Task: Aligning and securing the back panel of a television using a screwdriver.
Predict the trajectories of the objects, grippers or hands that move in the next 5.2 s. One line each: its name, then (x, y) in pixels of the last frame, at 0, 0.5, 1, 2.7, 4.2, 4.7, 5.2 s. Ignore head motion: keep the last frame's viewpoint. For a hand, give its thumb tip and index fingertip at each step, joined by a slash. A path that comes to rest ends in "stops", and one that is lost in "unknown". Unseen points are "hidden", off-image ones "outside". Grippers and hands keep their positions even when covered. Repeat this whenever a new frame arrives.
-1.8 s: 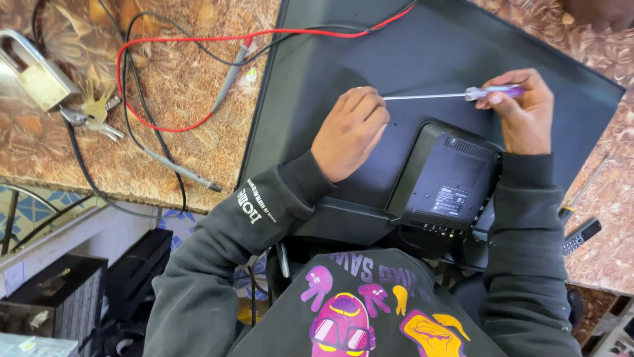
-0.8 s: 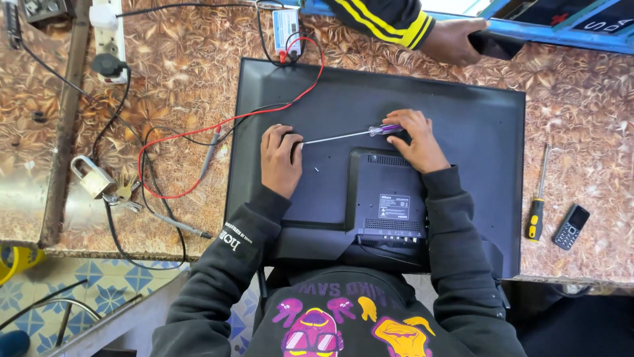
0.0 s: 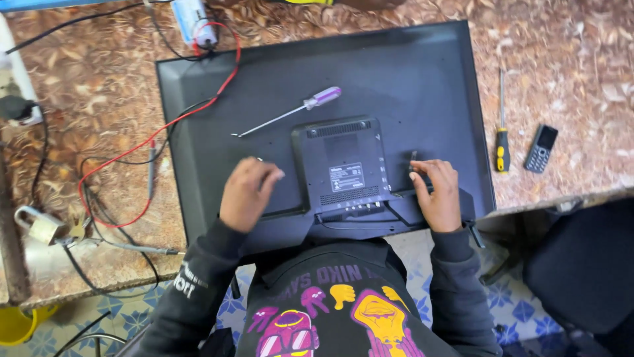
left hand: (280, 173)/(276, 170) (328, 219)/(302, 187) (330, 220)/(304, 186) (320, 208)/(302, 175) (316, 207)/(300, 174) (318, 208)/(301, 176) (321, 212)/(304, 178)
right hand: (411, 174)/(410, 164) (413, 179)/(406, 176) (405, 176)/(405, 170) (557, 249)/(536, 213) (471, 193)/(591, 238) (476, 173)/(627, 240) (394, 175)/(429, 151)

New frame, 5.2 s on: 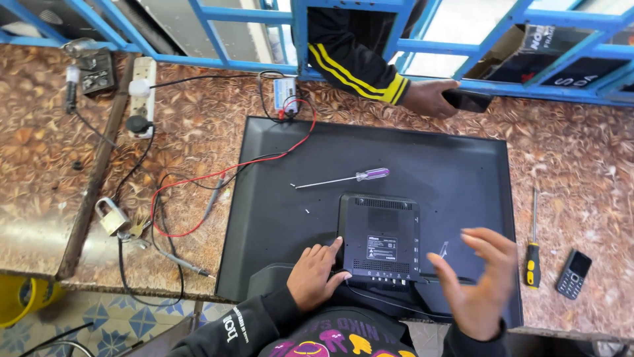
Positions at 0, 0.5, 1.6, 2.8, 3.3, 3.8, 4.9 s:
left hand: (349, 273)/(340, 238) (353, 271)/(343, 236) (355, 271)/(344, 232) (354, 264)/(344, 233) (354, 266)/(344, 235) (352, 253)/(357, 220) (388, 228)/(361, 201)
right hand: (430, 254)/(465, 240) (399, 265)/(427, 235) (362, 270)/(351, 245) (350, 266)/(341, 236) (349, 265)/(341, 233) (363, 258)/(354, 245) (412, 274)/(425, 240)

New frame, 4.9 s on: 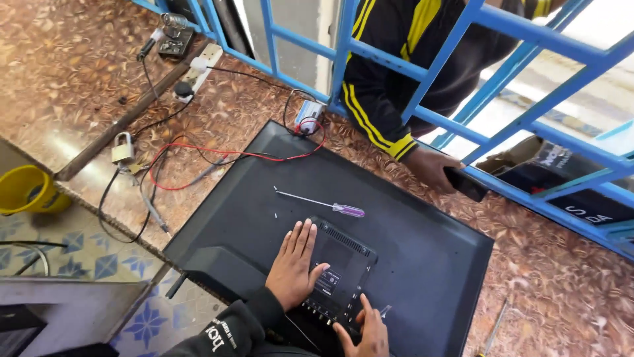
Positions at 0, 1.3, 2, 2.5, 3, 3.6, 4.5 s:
left hand: (327, 266)/(314, 229) (327, 267)/(314, 229) (326, 270)/(312, 231) (316, 264)/(306, 231) (314, 260)/(289, 226) (308, 258)/(290, 226) (227, 204)/(228, 178)
right hand: (335, 326)/(362, 299) (334, 346)/(352, 316) (335, 346)/(356, 314) (350, 310)/(370, 288) unknown

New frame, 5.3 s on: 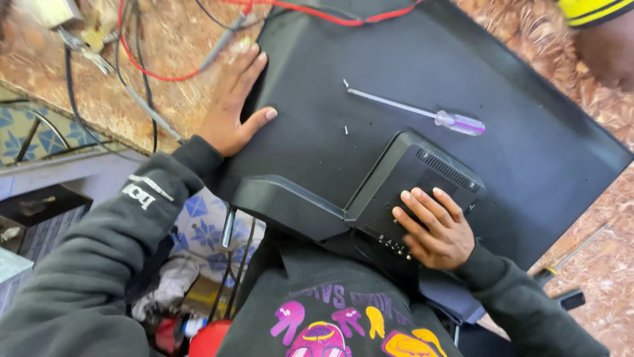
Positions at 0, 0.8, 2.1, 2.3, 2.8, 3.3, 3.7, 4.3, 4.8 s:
left hand: (274, 109)/(265, 57) (270, 109)/(260, 60) (264, 119)/(259, 66) (265, 119)/(260, 66) (341, 226)/(336, 210) (359, 232)/(355, 219) (362, 234)/(360, 224) (378, 225)/(382, 192) (377, 222)/(379, 188)
right hand: (410, 239)/(394, 210) (356, 228)/(347, 215) (403, 249)/(380, 232) (408, 250)/(383, 230) (432, 244)/(470, 228) (416, 249)/(449, 238) (417, 251)/(449, 240) (417, 250)/(454, 235) (402, 250)/(450, 230)

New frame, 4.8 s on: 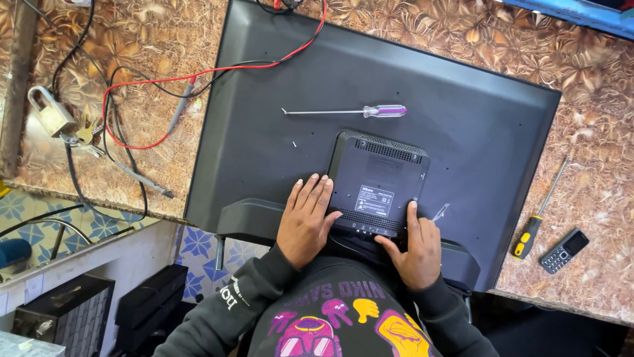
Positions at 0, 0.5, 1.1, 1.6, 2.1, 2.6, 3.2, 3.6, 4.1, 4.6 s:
left hand: (341, 212)/(332, 182) (338, 212)/(337, 181) (336, 217)/(342, 191) (220, 140)/(215, 109) (219, 141)/(216, 112) (219, 142)/(215, 112) (218, 140)/(213, 110) (219, 142)/(211, 112) (216, 139)/(209, 109) (253, 161)/(255, 137)
right hand: (379, 235)/(412, 203) (381, 239)/(409, 205) (377, 224)/(371, 197) (397, 215)/(376, 198) (404, 199)/(386, 193) (398, 177)/(398, 155) (391, 175)/(393, 152) (386, 176)/(391, 151) (311, 237)/(309, 197) (352, 219)/(369, 182)

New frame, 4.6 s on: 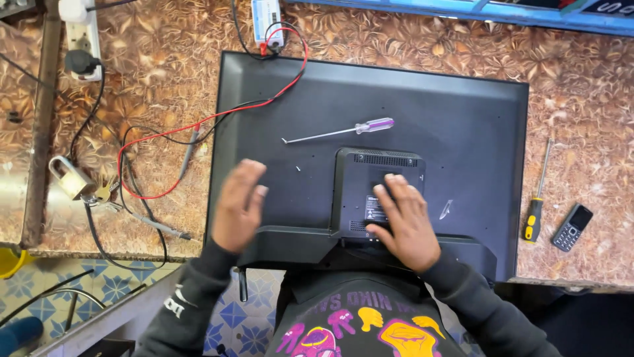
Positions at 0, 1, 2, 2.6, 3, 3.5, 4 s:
left hand: (264, 189)/(263, 166) (351, 225)/(339, 182) (355, 239)/(342, 197) (355, 236)/(342, 197) (376, 231)/(356, 189) (432, 241)/(439, 226) (400, 287)/(404, 272)
right hand: (365, 228)/(374, 189) (409, 231)/(432, 201) (425, 243)/(426, 233) (414, 248)/(421, 232) (415, 248)/(422, 231) (573, 234)/(613, 239) (556, 225)/(592, 230)

